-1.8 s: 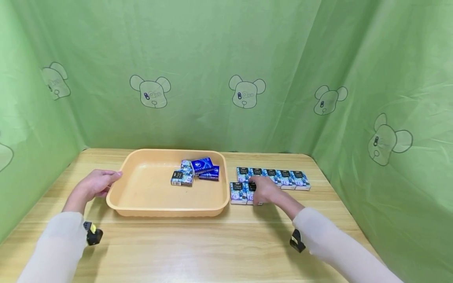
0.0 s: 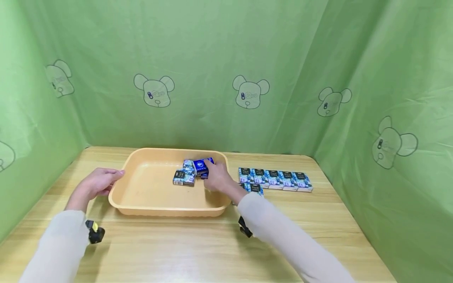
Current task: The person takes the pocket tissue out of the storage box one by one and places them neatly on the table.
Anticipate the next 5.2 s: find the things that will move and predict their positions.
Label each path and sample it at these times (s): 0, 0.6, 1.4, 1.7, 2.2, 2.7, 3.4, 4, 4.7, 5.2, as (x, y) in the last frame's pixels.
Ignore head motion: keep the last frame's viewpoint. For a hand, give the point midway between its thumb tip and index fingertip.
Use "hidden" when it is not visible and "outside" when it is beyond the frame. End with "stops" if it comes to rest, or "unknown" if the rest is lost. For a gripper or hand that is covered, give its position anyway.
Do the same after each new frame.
dark blue pocket tissue pack: (204, 165) (206, 167) (203, 172) (203, 173) (203, 177) (204, 183) (206, 191) stops
right hand: (219, 169) (218, 174) (220, 178) (219, 179) (217, 177) (216, 180) (217, 189) stops

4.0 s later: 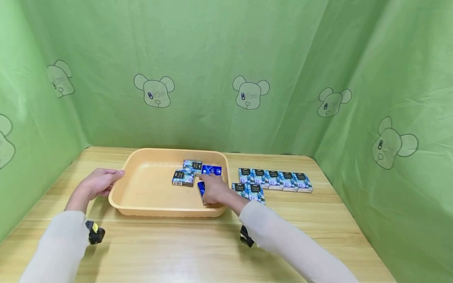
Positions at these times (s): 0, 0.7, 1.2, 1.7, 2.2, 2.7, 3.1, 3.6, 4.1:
dark blue pocket tissue pack: (206, 192) (208, 192) (207, 192) (207, 192) (208, 192) (208, 178) (219, 171) (241, 173) (267, 179)
right hand: (214, 188) (218, 188) (218, 188) (217, 187) (218, 188) (219, 177) (228, 171) (251, 172) (276, 178)

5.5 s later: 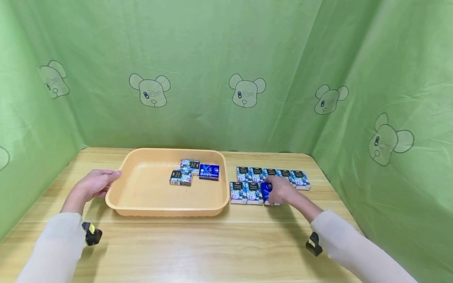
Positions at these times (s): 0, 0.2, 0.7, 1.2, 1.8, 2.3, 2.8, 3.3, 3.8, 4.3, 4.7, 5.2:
right hand: (280, 191) (280, 191) (279, 192) (279, 192) (279, 191) (278, 192) (278, 192) (278, 189) (264, 176) (242, 169) (226, 174) (218, 177)

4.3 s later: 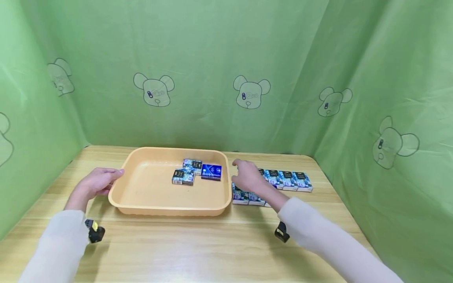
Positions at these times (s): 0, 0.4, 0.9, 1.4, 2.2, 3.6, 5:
dark blue pocket tissue pack: (212, 171) (212, 171) (211, 171) (211, 171) (211, 176) (208, 187) (205, 189)
right hand: (244, 170) (229, 174) (220, 177) (218, 177) (218, 184) (216, 187) (214, 190)

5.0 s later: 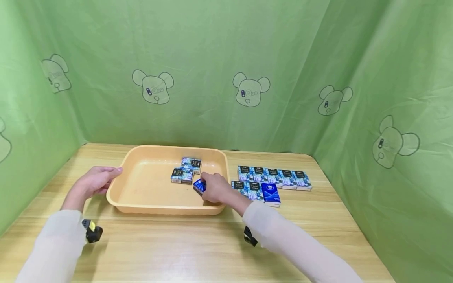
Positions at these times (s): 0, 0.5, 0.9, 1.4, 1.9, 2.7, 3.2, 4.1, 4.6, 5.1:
dark blue pocket tissue pack: (204, 188) (204, 175) (218, 160) (242, 161) (268, 166) (286, 188) (295, 206) (291, 201) (290, 201) (288, 197)
right hand: (213, 188) (215, 176) (229, 161) (252, 160) (276, 163) (295, 180) (301, 193) (299, 191) stops

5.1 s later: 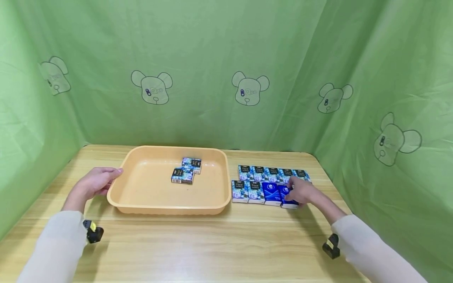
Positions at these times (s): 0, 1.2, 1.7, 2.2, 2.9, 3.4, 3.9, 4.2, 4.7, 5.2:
light blue floral tissue pack with black label: (183, 176) (183, 176) (183, 176) (183, 176) (183, 176) (183, 176) (183, 176) (183, 176) (182, 176) (190, 181)
right hand: (298, 193) (296, 191) (290, 182) (272, 169) (238, 163) (216, 172) (200, 172) (191, 177) (191, 182) (199, 184)

